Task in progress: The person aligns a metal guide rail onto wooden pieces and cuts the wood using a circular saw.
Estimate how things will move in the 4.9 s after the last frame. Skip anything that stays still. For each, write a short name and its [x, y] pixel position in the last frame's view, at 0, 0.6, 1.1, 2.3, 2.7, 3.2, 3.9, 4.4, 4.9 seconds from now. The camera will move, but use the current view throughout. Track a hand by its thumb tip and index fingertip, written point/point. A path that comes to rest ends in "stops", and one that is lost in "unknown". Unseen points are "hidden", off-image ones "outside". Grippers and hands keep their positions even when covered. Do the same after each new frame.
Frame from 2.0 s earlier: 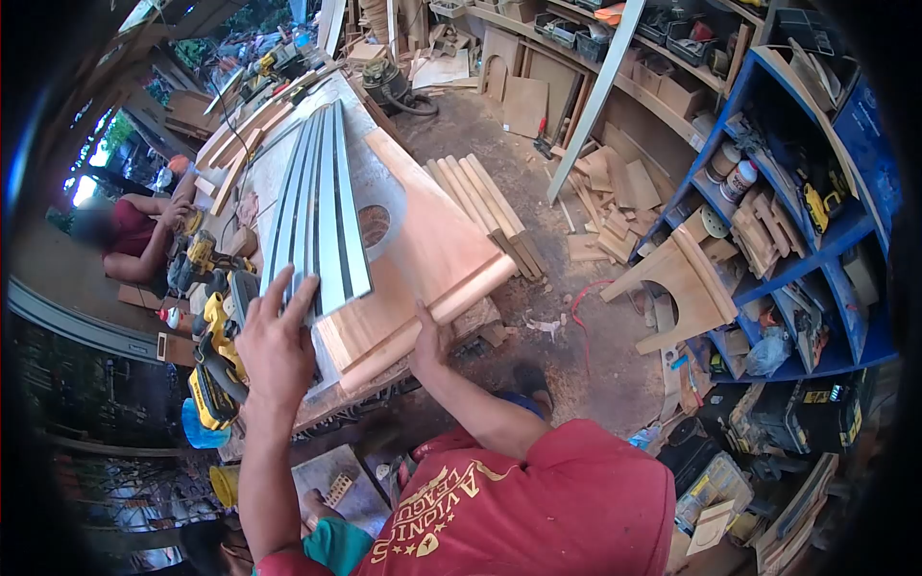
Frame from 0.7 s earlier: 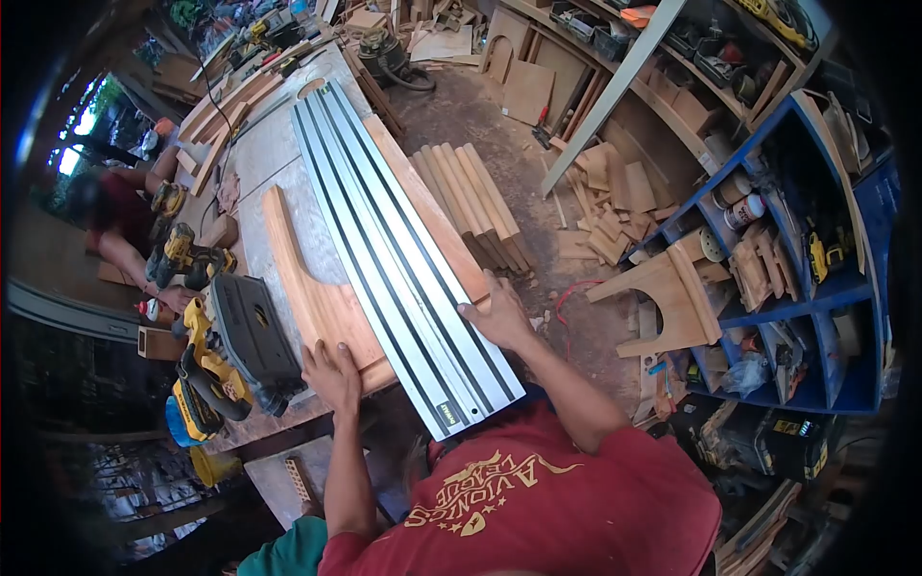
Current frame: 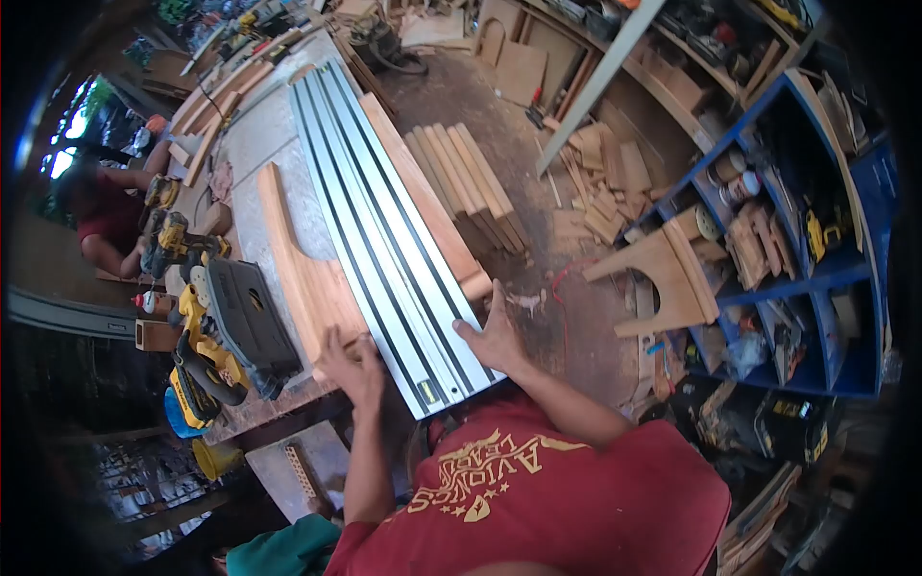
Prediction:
metal guide rail with black stripes: [382, 223] [395, 241] [407, 248] [410, 235] stops
wooden panel with arched cutout: [339, 295] [319, 283] stops
left hand: [361, 339]/[333, 329] [369, 262]/[337, 248] [367, 222]/[335, 220] [370, 219]/[345, 215] stops
right hand: [461, 320]/[498, 283] [487, 332]/[496, 320] [489, 324]/[503, 303] stops

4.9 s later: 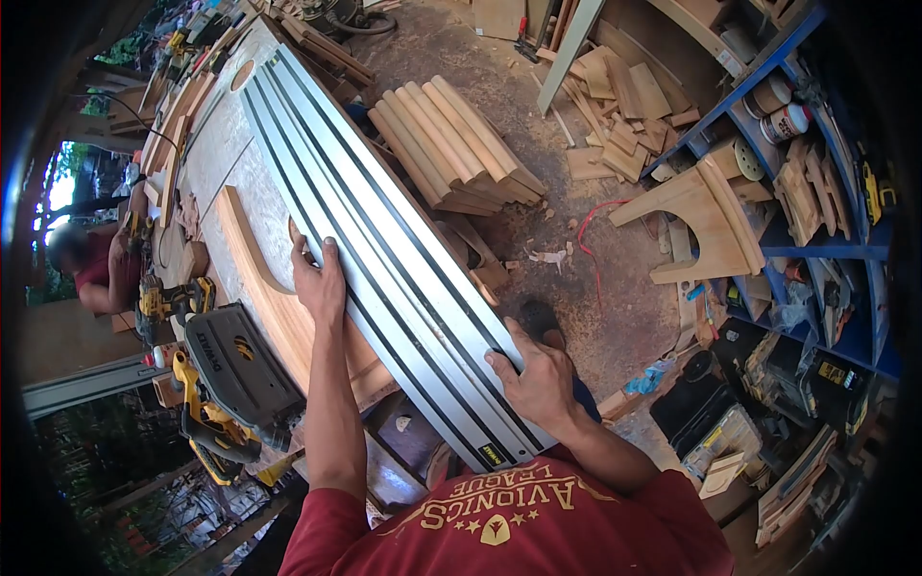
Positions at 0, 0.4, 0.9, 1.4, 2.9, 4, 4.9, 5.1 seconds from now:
metal guide rail with black stripes: [377, 249] [378, 249] [382, 256] [383, 257] [380, 228] stops
yellow and black circular saw: [225, 389] [225, 389] [225, 389] [225, 389] [225, 389] [189, 473] [401, 451] [417, 440]
left hand: [327, 240]/[302, 239] [327, 239]/[301, 240] [329, 239]/[302, 238] [329, 239]/[302, 238] [359, 322]/[333, 293] [372, 351]/[334, 290] [371, 365]/[325, 292] [370, 365]/[325, 294]
right hand: [493, 357]/[512, 322] [495, 357]/[515, 324] [494, 356]/[513, 322] [493, 355]/[512, 323] [256, 485]/[233, 449] [167, 549]/[157, 518] [412, 558]/[397, 518] [431, 546]/[415, 508]

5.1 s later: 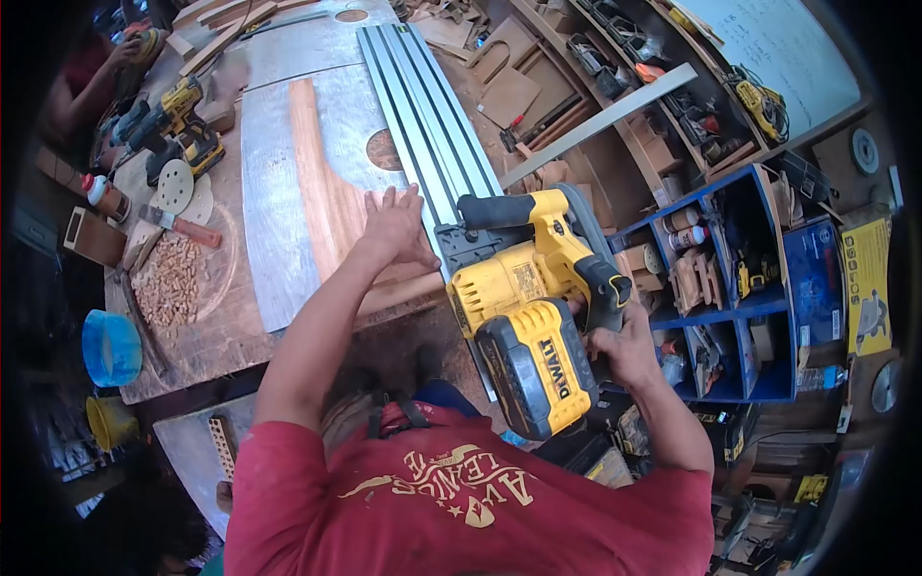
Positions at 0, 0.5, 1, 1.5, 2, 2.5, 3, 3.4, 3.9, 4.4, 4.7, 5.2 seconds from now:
metal guide rail with black stripes: [458, 184] [458, 184] [458, 184] [458, 184] [458, 184] [458, 184] [458, 184] [458, 184] [458, 184] [468, 192] [560, 211] [612, 262]
wooden panel with arched cutout: [353, 219] [353, 219] [353, 219] [353, 219] [353, 219] [353, 219] [353, 219] [353, 219] [353, 219] [353, 219] [406, 220] [444, 236]
yellow and black circular saw: [536, 288] [534, 290] [525, 285] [515, 274] [496, 218] [451, 229] [257, 231] [232, 239] [208, 245] [206, 234] stops
putty knife with reddish handle: [182, 226] [182, 226] [182, 226] [182, 226] [182, 226] [182, 226] [182, 226] [152, 238] [117, 243] hidden hidden hidden
left hand: [433, 266]/[415, 197] [435, 260]/[416, 189] [433, 258]/[416, 188] [435, 256]/[418, 189] [419, 253]/[418, 196] [376, 288]/[343, 242] [216, 328]/[195, 299] [195, 250]/[198, 241] [213, 367]/[200, 357] [451, 321]/[435, 286] [508, 201]/[460, 169] [489, 96]/[450, 60]
right hand: [590, 336]/[573, 307] [632, 286]/[577, 292] [617, 269]/[568, 303] [591, 260]/[548, 299] [542, 202]/[525, 228] [500, 259]/[489, 234] [208, 245]/[211, 233] [188, 258]/[197, 251] [207, 254]/[230, 224] [551, 248]/[553, 261] [638, 297]/[632, 306] [661, 347]/[659, 357]

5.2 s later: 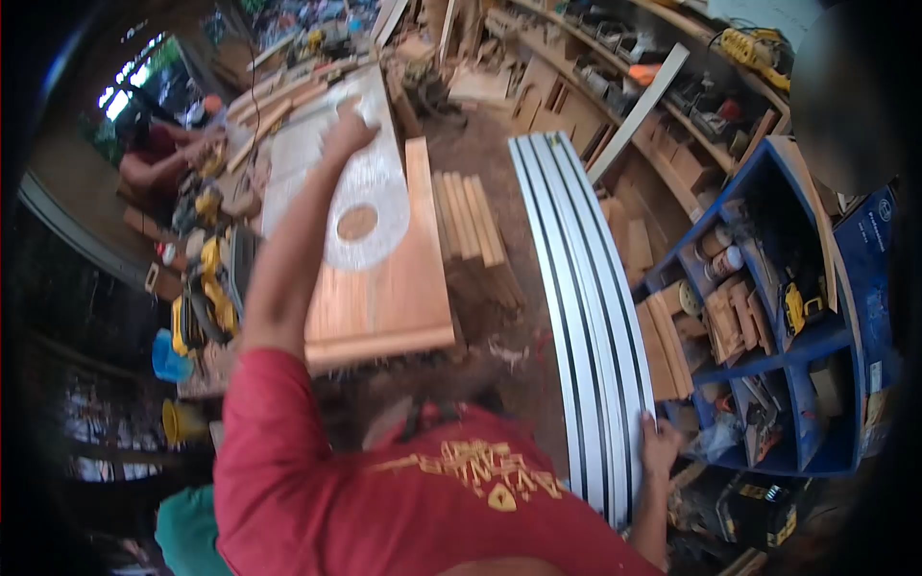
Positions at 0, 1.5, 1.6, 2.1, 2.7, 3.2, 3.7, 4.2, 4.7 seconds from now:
metal guide rail with black stripes: [594, 310] [581, 309] [591, 313] [622, 318] [503, 255] [408, 253] [407, 264] [407, 260] [400, 259]
wooden panel with arched cutout: [375, 295] [368, 270] [377, 274] [381, 269] [379, 270] [353, 274] stops
left hand: [394, 166]/[358, 146] [295, 246]/[300, 246] [296, 248]/[300, 249] [386, 296]/[368, 271] [380, 240]/[368, 234] [379, 218]/[378, 212] [377, 220]/[377, 215] [377, 220]/[372, 219] [369, 225]/[366, 225]
right hand: [644, 416]/[648, 426] [624, 425]/[619, 444] [629, 428]/[624, 444] [669, 404]/[667, 423] [552, 338]/[562, 343] [454, 322]/[465, 324] [456, 300]/[463, 304] [454, 300]/[468, 298] [450, 294]/[468, 287]

